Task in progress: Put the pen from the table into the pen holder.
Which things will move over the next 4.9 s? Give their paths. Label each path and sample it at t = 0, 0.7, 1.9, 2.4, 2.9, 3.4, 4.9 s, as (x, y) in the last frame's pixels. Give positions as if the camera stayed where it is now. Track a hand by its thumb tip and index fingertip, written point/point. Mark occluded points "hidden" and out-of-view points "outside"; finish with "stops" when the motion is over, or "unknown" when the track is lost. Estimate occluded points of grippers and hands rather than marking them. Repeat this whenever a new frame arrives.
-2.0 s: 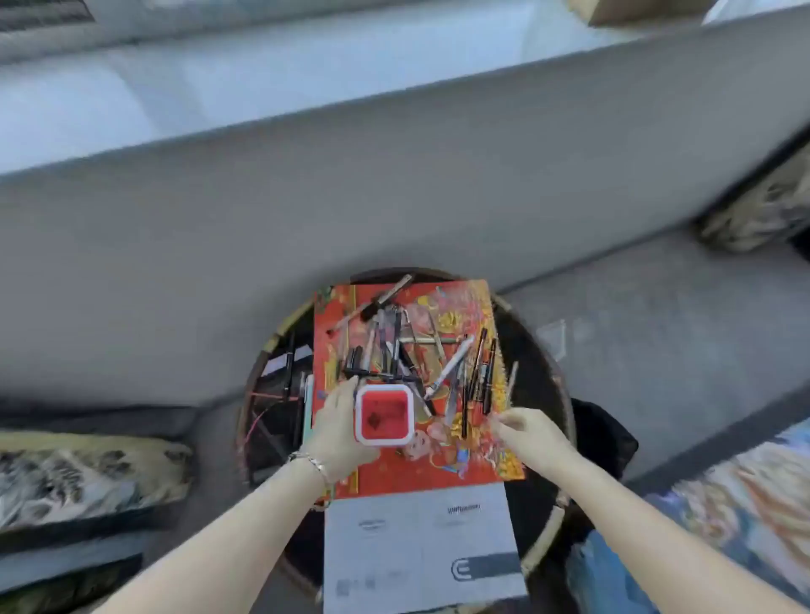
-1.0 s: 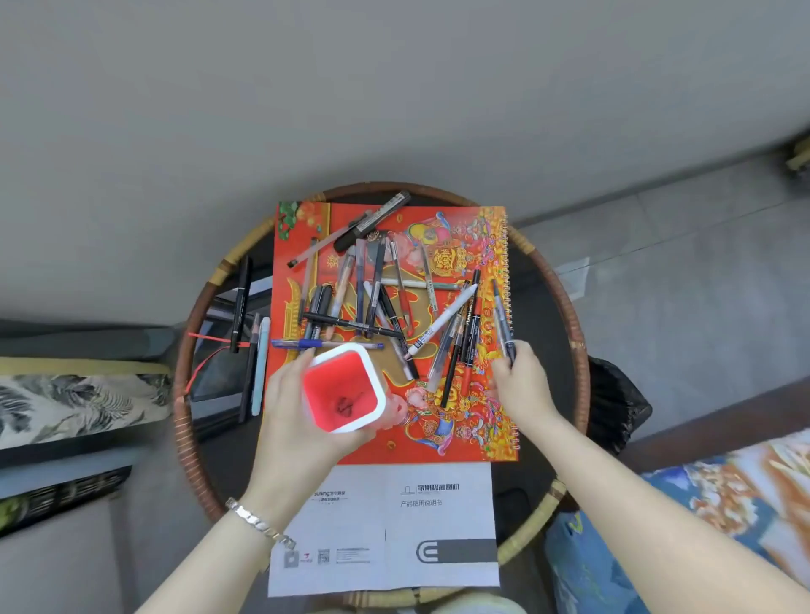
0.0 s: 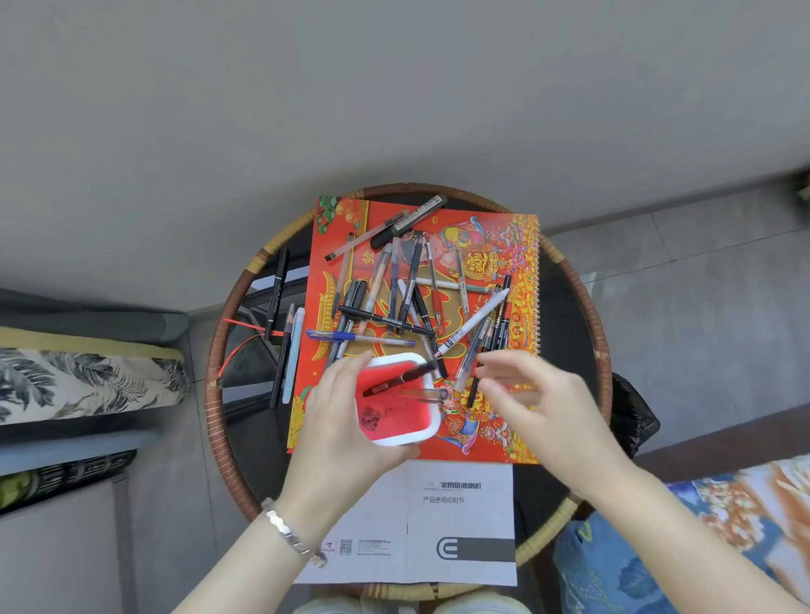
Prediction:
red and white pen holder: (396, 400) (377, 397) (388, 398) (361, 394) (366, 398) (399, 407) (354, 403)
black pen and clear pen bunch: (405, 382) (383, 377) (389, 372) (362, 368) (369, 373) (401, 379) hidden
bunch of black markers with a red cap: (501, 320) (508, 329) (391, 397) (371, 394) (376, 398) (394, 415) (365, 415)
purple pen and black pen bunch: (473, 358) (473, 358) (473, 358) (475, 354) (532, 347) (441, 395) (356, 374)
left hand: (424, 449)/(383, 350) (410, 442)/(362, 347) (419, 442)/(374, 349) (396, 438)/(344, 343) (402, 435)/(349, 347) (433, 451)/(382, 352) (391, 438)/(336, 351)
right hand: (478, 382)/(465, 359) (496, 343)/(498, 355) (487, 360)/(476, 358) (461, 361)/(470, 367) (492, 359)/(488, 357) (419, 391)/(425, 420) (460, 369)/(473, 369)

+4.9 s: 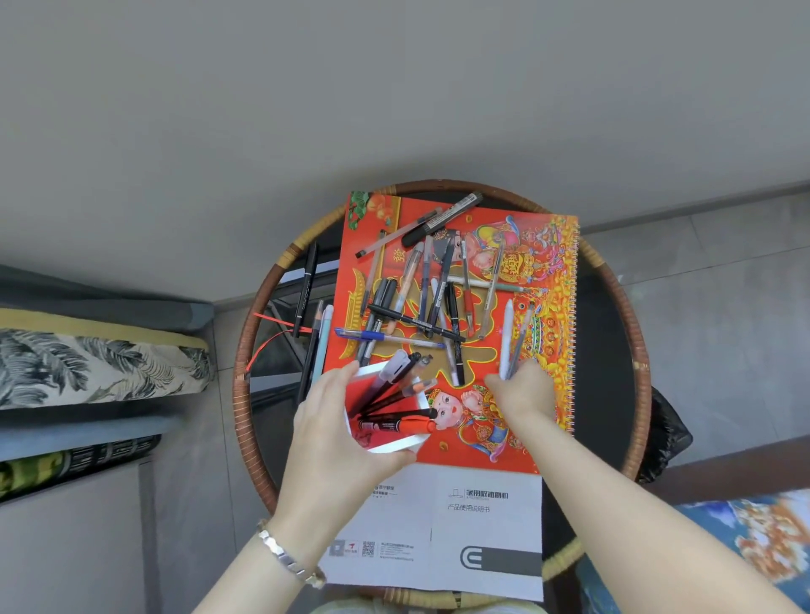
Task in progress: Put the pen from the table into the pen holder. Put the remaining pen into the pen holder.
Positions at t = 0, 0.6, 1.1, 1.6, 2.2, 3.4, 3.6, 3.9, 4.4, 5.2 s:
red and white pen holder: (387, 408) (406, 409) (411, 399) (487, 388) (514, 380) (498, 413) (503, 414) (497, 410) (486, 363) (497, 395)
bunch of black markers with a red cap: (399, 420) (413, 424) (409, 411) (508, 407) (531, 398) (513, 436) (516, 434) (505, 438) (496, 387) (504, 414)
purple pen and black pen bunch: (390, 377) (401, 379) (411, 359) (519, 353) (551, 348) (526, 380) (524, 376) (515, 370) (507, 328) (517, 357)
white pen and grey pen bunch: (513, 339) (467, 407) (421, 382) (505, 372) (538, 366) (513, 399) (523, 391) (511, 393) (506, 348) (517, 379)
blue pen and black pen bunch: (400, 332) (400, 332) (400, 332) (400, 332) (408, 331) (470, 416) (460, 387) (468, 398) (464, 334) (477, 362)
grey pen and black pen bunch: (377, 319) (377, 319) (377, 319) (377, 319) (377, 319) (377, 319) (377, 319) (377, 319) (377, 319) (364, 347)
left hand: (425, 447)/(370, 353) (444, 449)/(393, 356) (452, 443)/(391, 342) (411, 347)/(392, 300) (388, 337)/(379, 337) (462, 402)/(451, 387) (470, 385)/(472, 371) (470, 373)/(463, 309) (388, 310)/(375, 288) (378, 372)/(368, 377)
right hand: (490, 374)/(504, 374) (528, 417)/(474, 409) (453, 413)/(453, 342) (468, 441)/(484, 357) (494, 436)/(536, 378) (475, 463)/(505, 376) (478, 463)/(508, 398) (460, 467)/(492, 390) (452, 410)/(489, 344) (473, 444)/(496, 381)

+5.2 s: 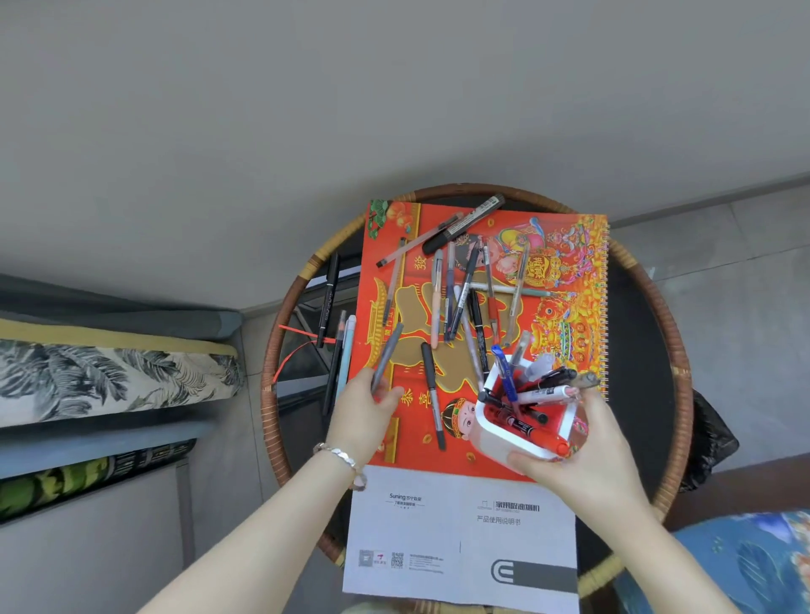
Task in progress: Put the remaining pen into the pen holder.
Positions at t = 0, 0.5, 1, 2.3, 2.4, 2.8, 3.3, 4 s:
red and white pen holder: (526, 411) (546, 432) (520, 438) (479, 390) (480, 385) (495, 396) (506, 405) (511, 429)
bunch of black markers with a red cap: (534, 432) (558, 453) (533, 468) (486, 418) (487, 413) (499, 417) (513, 428) (529, 463)
purple pen and black pen bunch: (547, 372) (571, 390) (536, 393) hidden hidden hidden hidden hidden
white pen and grey pen bunch: (547, 395) (572, 414) (539, 418) (494, 362) (497, 357) (513, 368) (526, 377) (528, 400)
blue pen and black pen bunch: (504, 376) (527, 393) (497, 402) (456, 349) (459, 346) (476, 356) (487, 364) (486, 383)
grey pen and black pen bunch: (387, 358) (415, 368) (431, 375) (451, 388) (451, 383) (469, 389) (485, 402) hidden
light blue pen and black pen bunch: (340, 361) (340, 361) (340, 361) (340, 361) (340, 361) (343, 346) (379, 351) (476, 439)
left hand: (402, 383)/(392, 388) (420, 378)/(424, 394) (475, 377)/(468, 370) (402, 339)/(406, 292) (363, 336)/(354, 316) (348, 365)/(336, 360) (403, 352)/(412, 319) (484, 419)/(428, 344)
right hand: (503, 464)/(525, 396) (522, 481)/(548, 407) (490, 492)/(519, 414) (447, 442)/(492, 350) (446, 431)/(493, 345) (462, 437)/(505, 359) (470, 450)/(515, 366) (482, 473)/(514, 386)

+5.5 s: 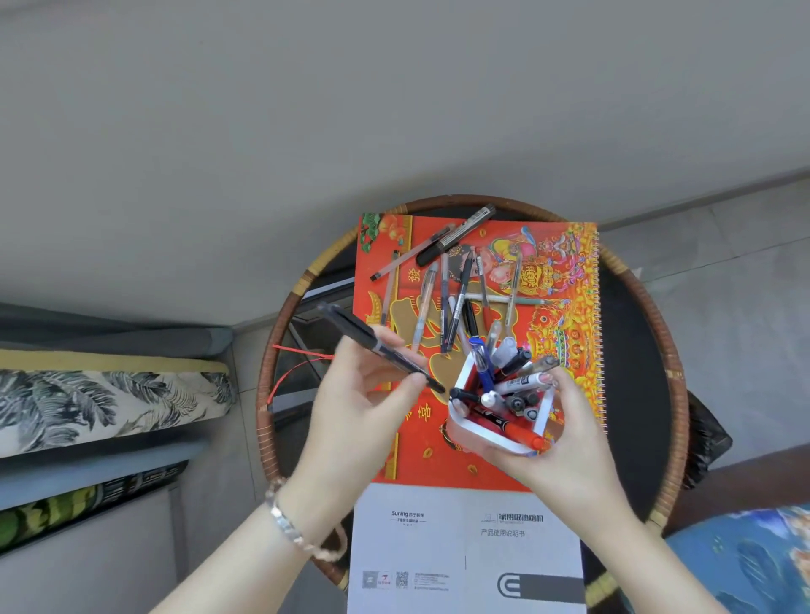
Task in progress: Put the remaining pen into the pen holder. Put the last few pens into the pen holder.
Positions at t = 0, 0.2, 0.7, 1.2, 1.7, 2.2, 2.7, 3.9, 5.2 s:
red and white pen holder: (502, 405) (512, 412) (516, 419) (526, 406) (540, 363) (534, 369) (527, 375) (519, 434) (533, 436)
bunch of black markers with a red cap: (519, 434) (526, 444) (531, 450) (535, 433) (556, 389) (551, 396) (546, 403) (534, 465) (550, 470)
white pen and grey pen bunch: (525, 382) (533, 391) (537, 394) (544, 382) (563, 342) (557, 348) (551, 355) (540, 406) (554, 412)
blue pen and black pen bunch: (482, 365) (494, 373) (490, 374) (498, 363) (522, 326) (516, 332) (510, 339) (497, 388) (513, 398)
light blue pen and black pen bunch: (492, 401) (510, 421) (520, 424) (536, 400) (556, 334) (544, 343) (531, 352) (535, 462) (556, 461)
black capped pen: (380, 347) (425, 368) (447, 379) (476, 373) (510, 343) (503, 349) (496, 356) hidden hidden
bunch of clear gel pens: (405, 257) (405, 257) (405, 257) (405, 257) (402, 266) (399, 275) (404, 290) (437, 396) (493, 418)
left hand: (421, 378)/(414, 350) (457, 391)/(468, 387) (466, 375)/(411, 295) (496, 372)/(497, 325) (443, 271)/(429, 232) (388, 305)/(378, 316) (403, 306)/(387, 311) (492, 377)/(507, 365) (498, 406)/(511, 353)
right hand: (463, 444)/(508, 378) (475, 455)/(510, 383) (485, 468)/(530, 380) (488, 449)/(535, 365) (503, 396)/(557, 321) unknown

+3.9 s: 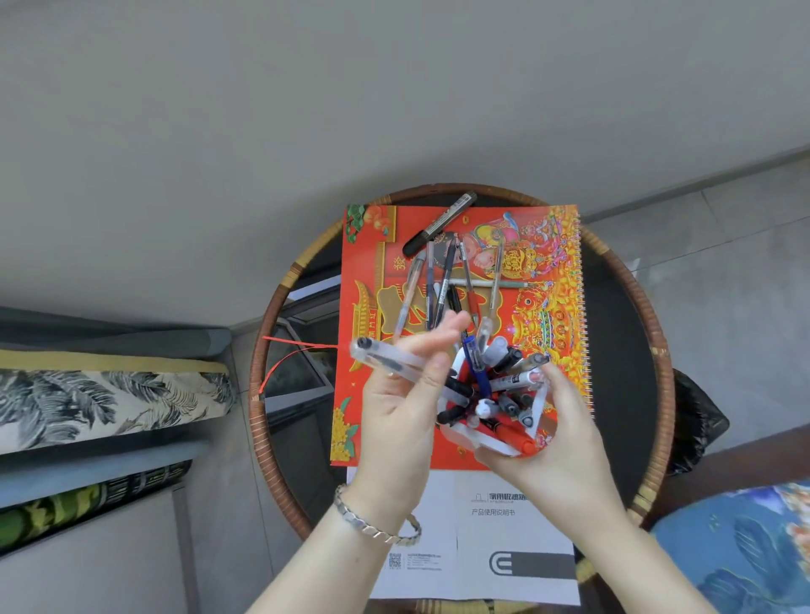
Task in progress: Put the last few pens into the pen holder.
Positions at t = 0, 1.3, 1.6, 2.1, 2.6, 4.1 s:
red and white pen holder: (497, 408) (511, 410) (518, 415) (520, 388) (528, 362) (504, 423)
bunch of black markers with a red cap: (513, 437) (528, 441) (527, 433) (525, 419) (551, 392) (537, 452)
white pen and grey pen bunch: (518, 380) (531, 385) (531, 389) (531, 363) (554, 343) (524, 399)
blue pen and black pen bunch: (476, 365) (492, 374) (496, 383) (508, 357) (520, 332) (490, 381)
light blue pen and black pen bunch: (486, 410) (499, 413) (498, 418) (506, 399) hidden hidden
bunch of clear gel pens: (408, 366) (466, 384) hidden hidden hidden hidden
peach pen and purple pen bunch: (419, 291) (419, 291) (419, 291) (419, 291) (427, 272) (420, 376)
left hand: (458, 344)/(470, 330) (466, 372)/(474, 319) (488, 389)/(503, 345) (503, 363)/(507, 309) (436, 296)/(414, 291) (457, 369)/(472, 368)
right hand: (473, 456)/(507, 363) (484, 457)/(518, 372) (482, 453)/(516, 377) (475, 420)/(511, 364) (493, 402)/(540, 333) (469, 460)/(508, 397)

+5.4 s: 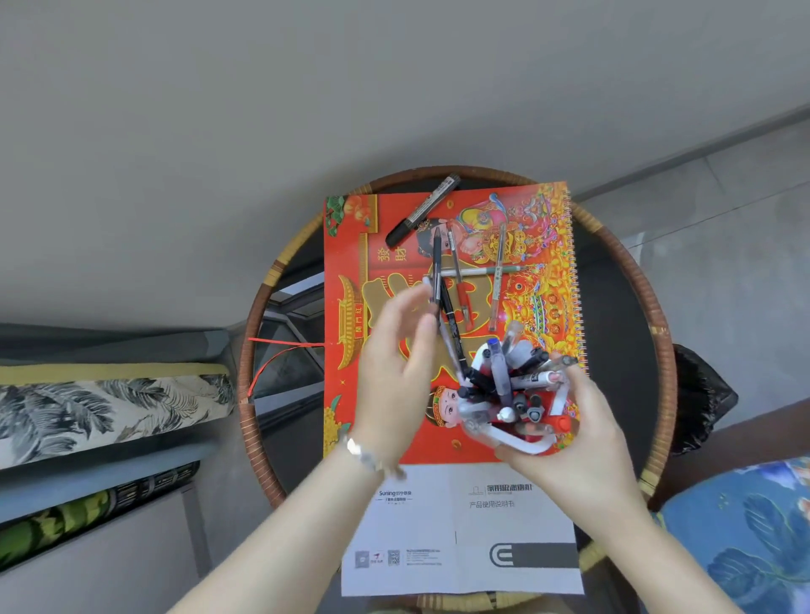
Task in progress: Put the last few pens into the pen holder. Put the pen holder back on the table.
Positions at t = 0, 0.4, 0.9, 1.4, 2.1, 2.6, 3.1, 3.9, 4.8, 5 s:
red and white pen holder: (515, 403) (558, 357) (544, 383) (488, 405) (500, 414) (524, 416) (546, 437) (403, 383) (335, 394) (319, 403)
bunch of black markers with a red cap: hidden (600, 375) (585, 403) (529, 422) (543, 440) (565, 449) (557, 471) hidden hidden hidden
white pen and grey pen bunch: (537, 380) (584, 334) (567, 362) hidden hidden hidden hidden hidden hidden hidden
peach pen and purple pen bunch: (496, 377) (544, 331) (529, 353) (469, 373) (484, 383) hidden hidden hidden hidden hidden
dark grey retractable pen: (437, 272) (440, 268) (387, 265) (192, 244) (378, 332) (466, 424) hidden hidden hidden hidden
white translucent pen: (433, 318) (453, 350) (412, 340) (321, 334) (462, 408) (490, 387) hidden hidden hidden hidden
black pen with gold trim: (452, 323) (452, 323) (452, 323) (452, 323) (452, 323) (452, 323) (452, 323) (452, 323) (410, 354) (416, 357)
thin red gel pen: (458, 276) (458, 276) (458, 276) (458, 276) (458, 276) (458, 276) (458, 276) (458, 276) (431, 322) (418, 336)
left hand: (434, 317)/(444, 285) (441, 298)/(432, 307) (403, 304)/(403, 316) (324, 322)/(340, 324) (352, 378)/(361, 371) (436, 415)/(439, 419) (541, 448)/(532, 373) (437, 424)/(389, 317) (384, 425)/(313, 336) (363, 435)/(306, 355)
right hand: (482, 446)/(525, 368) (518, 397)/(570, 320) (508, 424)/(556, 351) (453, 448)/(502, 366) (473, 460)/(516, 378) (498, 461)/(540, 380) (488, 469)/(520, 393) (467, 395)/(444, 306) (440, 355)/(453, 340) (431, 363)/(445, 358)

